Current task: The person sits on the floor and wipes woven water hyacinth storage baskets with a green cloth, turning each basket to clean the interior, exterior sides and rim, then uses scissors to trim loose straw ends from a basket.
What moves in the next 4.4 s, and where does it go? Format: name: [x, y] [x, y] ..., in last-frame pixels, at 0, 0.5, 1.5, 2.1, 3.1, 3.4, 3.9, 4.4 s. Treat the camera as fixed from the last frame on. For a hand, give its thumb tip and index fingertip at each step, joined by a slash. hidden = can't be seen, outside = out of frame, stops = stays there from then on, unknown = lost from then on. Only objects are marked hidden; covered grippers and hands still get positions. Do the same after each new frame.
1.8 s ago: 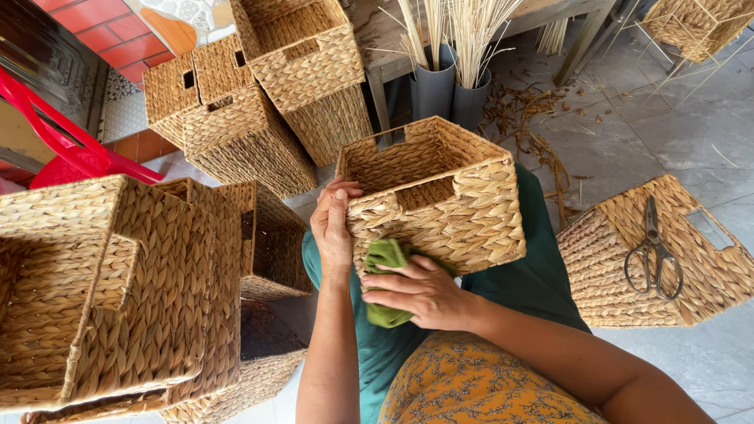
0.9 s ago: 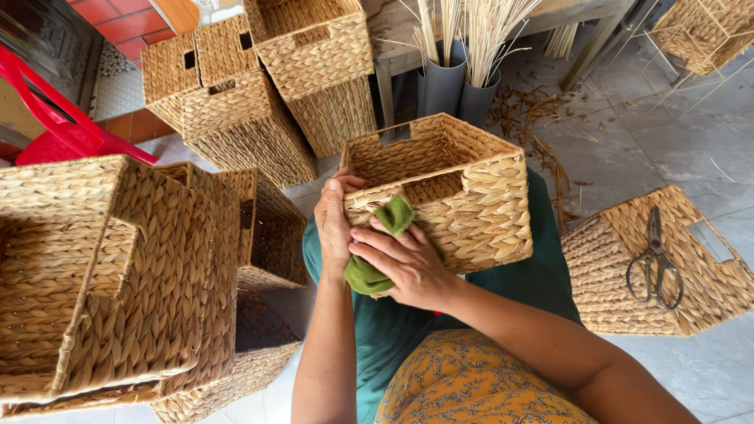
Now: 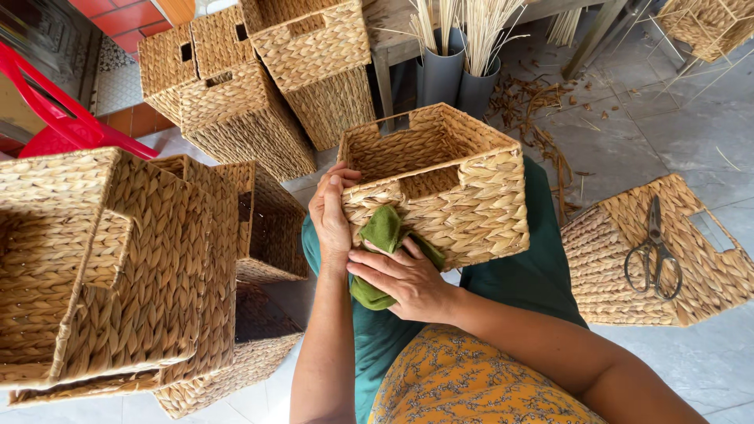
woven rectangular basket with cut-out handles: [434, 186] [438, 194] [435, 192] [434, 192] [432, 191] [431, 189] [418, 182] [463, 245]
green cloth: [386, 256] [532, 223] [511, 199] [428, 257] [442, 255] [439, 303] [483, 262] [646, 178]
left hand: [335, 177]/[356, 189] [349, 179]/[367, 189] [344, 180]/[364, 193] [341, 172]/[349, 174] [465, 101]/[469, 108] [539, 162]/[503, 160] [461, 162]/[441, 166] [358, 220]/[351, 222]
right hand: [385, 290]/[357, 265] [510, 251]/[505, 225] [486, 215]/[492, 195] [420, 293]/[407, 280] [438, 291]/[421, 277] [447, 297]/[427, 283] [468, 298]/[469, 276] [650, 174]/[661, 145]

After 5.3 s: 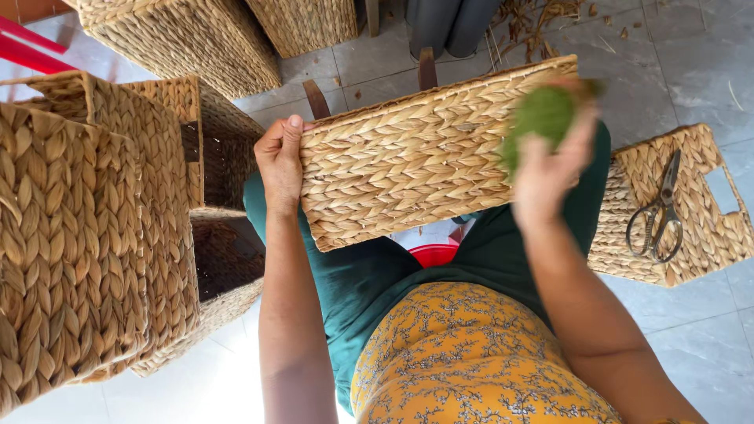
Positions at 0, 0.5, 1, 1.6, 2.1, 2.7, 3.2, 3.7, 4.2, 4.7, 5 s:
woven rectangular basket with cut-out handles: [434, 153] [436, 149] [435, 147] [432, 147] [433, 142] [434, 145] [445, 136] [429, 148] [436, 139] [427, 152] [439, 140]
green cloth: [542, 124] [421, 117] [394, 131] [558, 83] [325, 204] [547, 130] [327, 178] [524, 91] [334, 156] [530, 95] [363, 168]
left hand: [296, 120]/[310, 133] [293, 120]/[306, 136] [288, 115]/[307, 127] [291, 112]/[311, 126] [280, 115]/[300, 131] [287, 113]/[306, 131] [280, 113]/[298, 132] [289, 115]/[306, 133] stops
right hand: [522, 145]/[546, 101] [438, 152]/[412, 135] [373, 188]/[356, 148] [535, 100]/[536, 76] [347, 248]/[307, 238] [547, 170]/[543, 150] [333, 242]/[319, 218] [511, 126]/[527, 102] [349, 199]/[326, 184] [521, 134]/[519, 116] [364, 223]/[350, 196]

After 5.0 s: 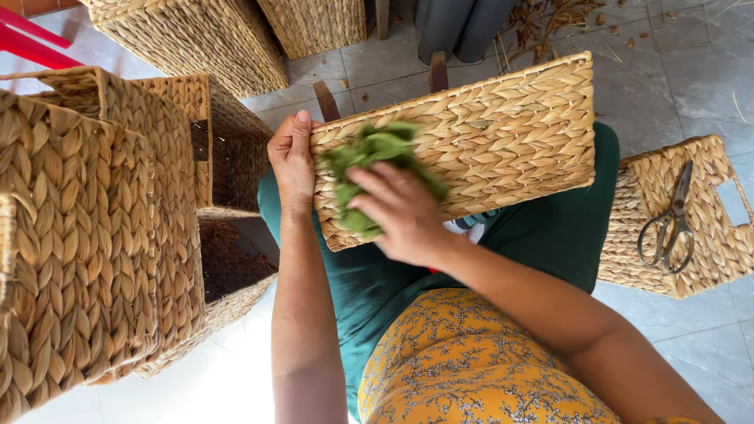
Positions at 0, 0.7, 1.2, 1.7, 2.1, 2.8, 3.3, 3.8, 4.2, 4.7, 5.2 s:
woven rectangular basket with cut-out handles: [454, 145] [453, 149] [449, 143] [439, 156] [452, 151] [445, 163] [453, 151] [439, 163] [446, 152] [437, 155] [453, 145]
green cloth: [377, 171] [564, 147] [351, 205] [543, 147] [364, 183] [545, 103] [338, 145] [557, 86] [364, 142] [492, 90] [451, 151]
left hand: [301, 116]/[317, 136] [305, 114]/[320, 135] [295, 111]/[311, 131] [302, 113]/[319, 131] [295, 112]/[314, 131] [302, 114]/[321, 132] [287, 112]/[311, 116] [298, 115]/[317, 132] [286, 111]/[310, 127] [288, 113]/[312, 129] [295, 109]/[315, 128]
right hand: [376, 226]/[363, 200] [559, 185]/[555, 165] [368, 258]/[336, 236] [532, 191]/[533, 164] [370, 236]/[342, 203] [515, 147]/[525, 114] [349, 198]/[325, 168] [533, 135]/[540, 93] [363, 202]/[348, 162] [503, 142]/[489, 113] [431, 211]/[423, 177]

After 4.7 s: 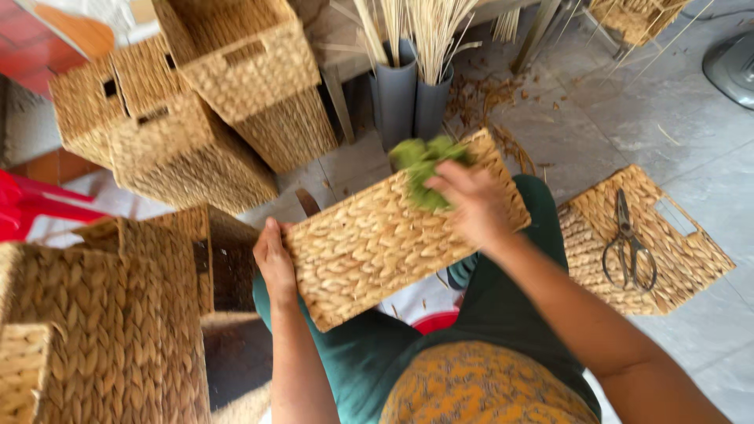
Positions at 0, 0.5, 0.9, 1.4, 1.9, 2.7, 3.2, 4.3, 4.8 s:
woven rectangular basket with cut-out handles: [403, 228] [413, 217] [416, 214] [416, 218] [415, 213] [411, 215] [407, 226] [404, 221] [422, 216]
green cloth: [430, 170] [411, 223] [343, 287] [491, 203] [330, 266] [334, 270] [461, 217] [480, 197] [361, 241]
right hand: [453, 207]/[432, 187] [408, 278]/[392, 249] [383, 325]/[348, 311] [478, 249]/[471, 226] [360, 303]/[326, 291] [358, 321]/[331, 298] [485, 253]/[467, 238] [488, 234]/[477, 215] [384, 291]/[351, 265]

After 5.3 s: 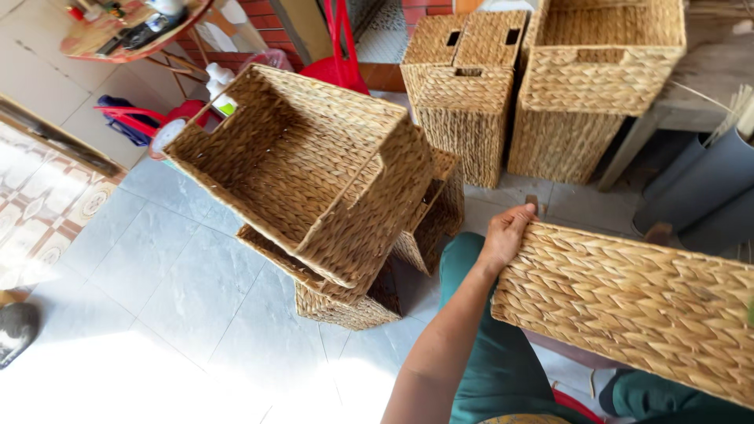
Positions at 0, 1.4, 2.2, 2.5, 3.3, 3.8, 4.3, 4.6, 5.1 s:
woven rectangular basket with cut-out handles: [642, 304] [608, 291] [654, 309] [651, 303] [633, 299] [639, 299] [634, 297] [645, 297] [647, 302]
green cloth: [749, 313] [674, 307] outside [581, 294] outside [578, 254] [719, 294] [512, 288] outside
left hand: [536, 200]/[542, 215] [540, 201]/[547, 218] [524, 209]/[531, 227] [512, 209]/[518, 225] [510, 208]/[515, 226] [508, 205]/[514, 222] [507, 205]/[512, 224] [507, 206]/[513, 223] [515, 209]/[520, 225]
right hand: [678, 324]/[689, 288] [630, 327]/[636, 300] [718, 388]/[738, 362] [543, 341]/[552, 302] [700, 347]/[732, 320] [579, 296]/[570, 268] [644, 329]/[671, 295] [495, 344]/[494, 301] [736, 390]/[746, 364]

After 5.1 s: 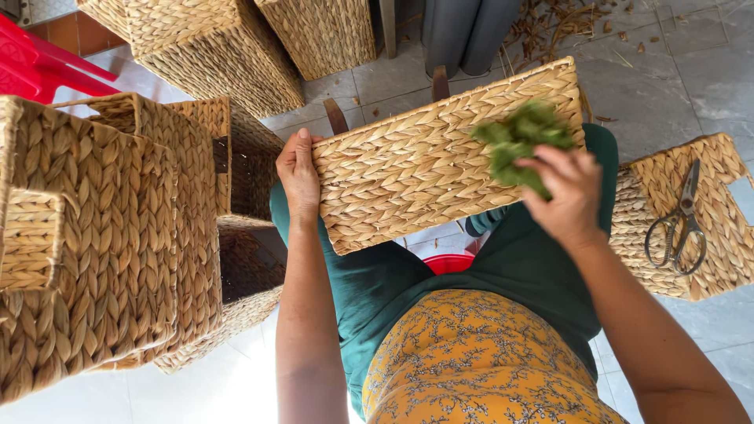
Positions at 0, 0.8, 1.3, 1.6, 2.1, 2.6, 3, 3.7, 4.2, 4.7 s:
woven rectangular basket with cut-out handles: [448, 153] [436, 169] [477, 137] [495, 142] [466, 175] [462, 165] [461, 173] [462, 168] [462, 161] [460, 168]
green cloth: [524, 144] [581, 159] [661, 128] [644, 162] [628, 179] [391, 200] [554, 144] [572, 181] [379, 236] [599, 125]
left hand: [302, 132]/[321, 143] [565, 82]/[538, 92] [467, 28]/[455, 75] [356, 89]/[365, 122] [377, 160]/[369, 181] [365, 144]/[354, 172] [371, 145]/[358, 173] [359, 144]/[351, 176] [338, 137]/[347, 166] [348, 143]/[350, 173]
right hand: [524, 186]/[521, 164] [582, 166]/[588, 150] [688, 124]/[680, 99] [659, 158]/[656, 130] [632, 190]/[632, 175] [420, 244]/[393, 225] [513, 208]/[510, 181] [545, 220]/[549, 200] [391, 287]/[365, 267] [589, 165]/[594, 147]

